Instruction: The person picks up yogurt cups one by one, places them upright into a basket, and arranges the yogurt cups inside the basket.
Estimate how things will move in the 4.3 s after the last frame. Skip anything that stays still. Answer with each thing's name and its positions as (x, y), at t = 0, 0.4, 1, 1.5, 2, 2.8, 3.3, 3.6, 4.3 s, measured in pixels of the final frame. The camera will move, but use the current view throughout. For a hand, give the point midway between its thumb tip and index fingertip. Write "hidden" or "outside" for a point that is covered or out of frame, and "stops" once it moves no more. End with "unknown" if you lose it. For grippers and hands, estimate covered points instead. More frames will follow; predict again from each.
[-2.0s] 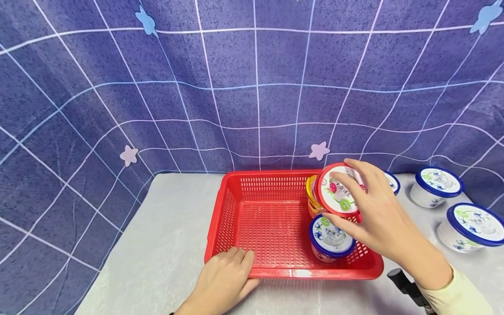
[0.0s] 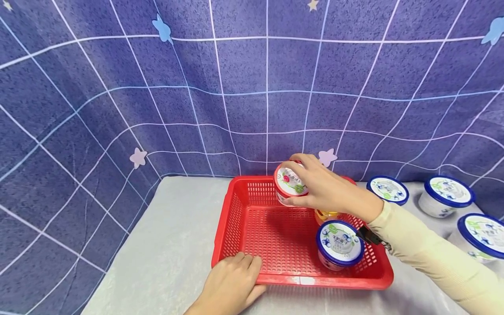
red-lidded strawberry yogurt cup: (291, 184) (288, 190) (288, 201) (292, 208) (294, 208) stops
right hand: (278, 184) (275, 189) (273, 200) (276, 204) (281, 205) (293, 206) (309, 204) (320, 207) (342, 212)

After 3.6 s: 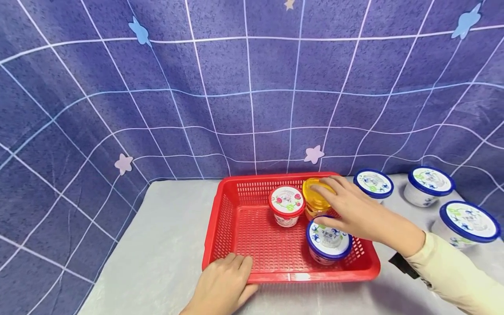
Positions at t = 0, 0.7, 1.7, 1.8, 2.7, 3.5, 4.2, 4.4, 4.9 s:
blue-lidded white yogurt cup: (465, 225) (465, 225) (465, 225) (465, 225) (465, 225) (457, 226) (457, 226) (457, 225) (453, 220)
right hand: (308, 204) (329, 207) (364, 206) (368, 204) (415, 194) (438, 200) (441, 204) (441, 203) (439, 199)

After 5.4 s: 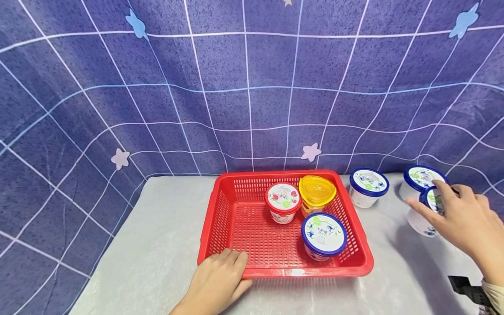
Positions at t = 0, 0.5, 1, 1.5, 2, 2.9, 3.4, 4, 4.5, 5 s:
blue-lidded white yogurt cup: (435, 213) (426, 212) (420, 213) (409, 213) (392, 212) (340, 212) (319, 208) (296, 213) (282, 217) (277, 230)
right hand: (418, 192) (409, 192) (397, 197) (387, 201) (369, 202) (317, 206) (293, 207) (270, 213) (258, 221) (253, 235)

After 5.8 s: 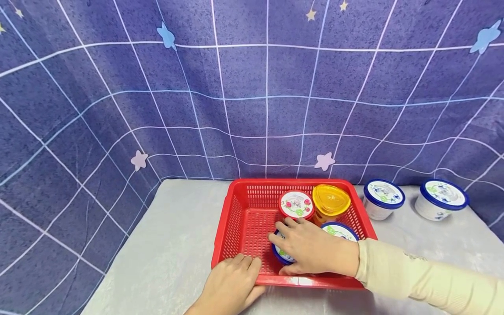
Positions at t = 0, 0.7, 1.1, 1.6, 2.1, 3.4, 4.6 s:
right hand: (269, 254) (278, 248) (291, 244) (304, 243) (315, 238) (350, 192) (365, 184)

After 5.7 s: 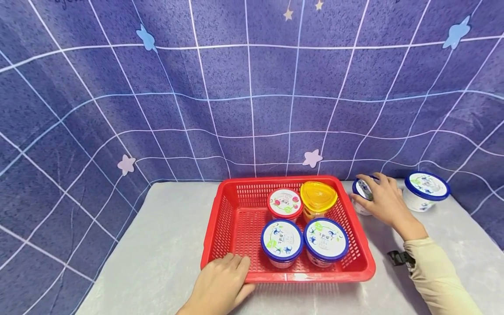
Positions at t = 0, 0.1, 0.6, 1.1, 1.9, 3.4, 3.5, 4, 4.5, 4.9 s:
small blue-lidded white yogurt cup: (368, 194) (368, 194) (369, 192) (369, 187) (368, 182) (335, 171) (329, 171) (302, 171) (284, 172) (270, 175)
right hand: (350, 186) (350, 186) (351, 183) (351, 179) (347, 179) (316, 171) (310, 171) (283, 173) (266, 174) (252, 176)

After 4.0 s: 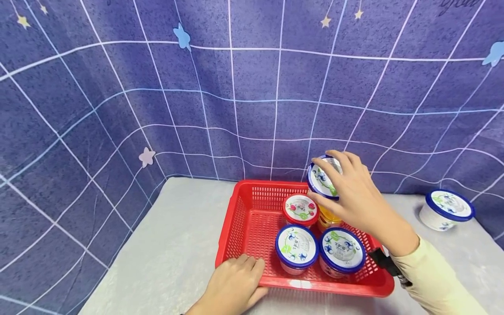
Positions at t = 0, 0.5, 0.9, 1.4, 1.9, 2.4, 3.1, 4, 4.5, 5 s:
small blue-lidded white yogurt cup: (327, 179) (308, 178) (294, 180) (276, 183) (261, 187) (257, 197) (258, 205) (259, 212) stops
right hand: (305, 179) (288, 178) (274, 179) (258, 182) (243, 187) (238, 195) (238, 201) (241, 209) (254, 197) (285, 189)

